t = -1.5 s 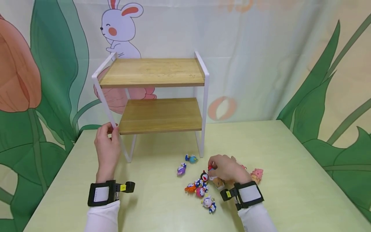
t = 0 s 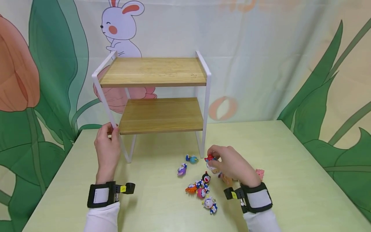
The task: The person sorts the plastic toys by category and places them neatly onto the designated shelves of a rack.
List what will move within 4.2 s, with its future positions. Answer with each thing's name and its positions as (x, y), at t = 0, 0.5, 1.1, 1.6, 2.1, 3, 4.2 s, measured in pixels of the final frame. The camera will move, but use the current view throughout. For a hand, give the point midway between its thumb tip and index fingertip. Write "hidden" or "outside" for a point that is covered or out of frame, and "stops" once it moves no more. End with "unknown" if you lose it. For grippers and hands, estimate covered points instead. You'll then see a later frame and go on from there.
blue ice cream figure with red cherry top: (212, 164) (205, 158) (194, 155) (189, 154) (181, 148) (162, 142) (130, 118)
right hand: (200, 156) (195, 151) (185, 149) (181, 146) (174, 142) (157, 135) (130, 113)

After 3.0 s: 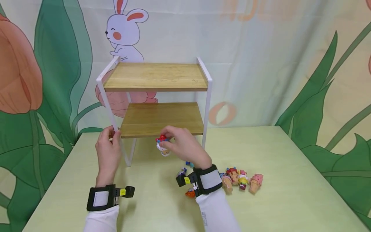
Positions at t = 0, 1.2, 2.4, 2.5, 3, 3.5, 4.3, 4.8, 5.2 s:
blue ice cream figure with red cherry top: (163, 146) (132, 121) (123, 117) stops
right hand: (158, 138) (132, 116) (125, 113) (125, 113) (126, 110) (134, 110) (166, 131) (194, 131) (210, 138)

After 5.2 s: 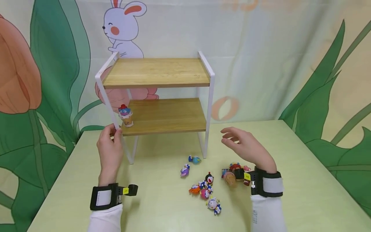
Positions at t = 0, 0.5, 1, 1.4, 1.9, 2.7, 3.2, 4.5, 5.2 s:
blue and pink Stitch ice cream figure: (230, 178) (230, 178) (230, 178) (230, 178) (230, 178) (226, 179) (226, 174) (220, 158) (213, 151)
right hand: (213, 134) (216, 144) (214, 154) (213, 159) (213, 162) (213, 168) (212, 161) (208, 149) (204, 143)

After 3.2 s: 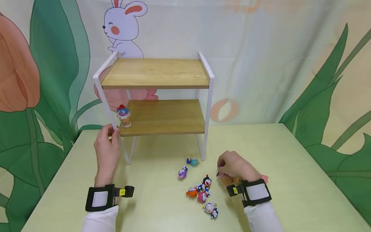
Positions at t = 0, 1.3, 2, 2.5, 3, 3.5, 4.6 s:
blue and pink Stitch ice cream figure: (224, 177) (218, 161) (212, 154) (193, 142) (167, 122) (147, 116) (137, 113)
right hand: (210, 164) (207, 151) (202, 145) (186, 135) (162, 116) (144, 109) (136, 109)

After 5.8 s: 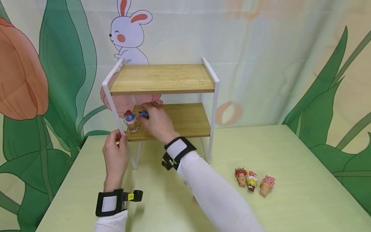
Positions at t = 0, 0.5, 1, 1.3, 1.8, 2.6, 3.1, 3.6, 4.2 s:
right hand: (141, 112) (149, 112) (172, 131) (190, 137) (226, 139) (230, 156) (226, 161) stops

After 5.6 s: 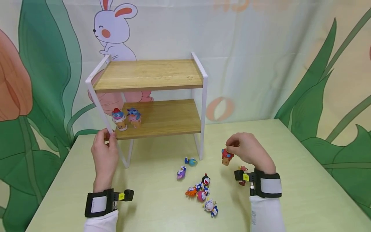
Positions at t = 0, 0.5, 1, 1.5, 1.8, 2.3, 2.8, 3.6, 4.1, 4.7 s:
red and yellow ice cream cone figure: (227, 156) (224, 154) (216, 150) (196, 147) (182, 141) (156, 122) (149, 116) stops
right hand: (218, 145) (216, 143) (208, 142) (191, 140) (178, 135) (152, 119) (146, 113) (145, 115) stops

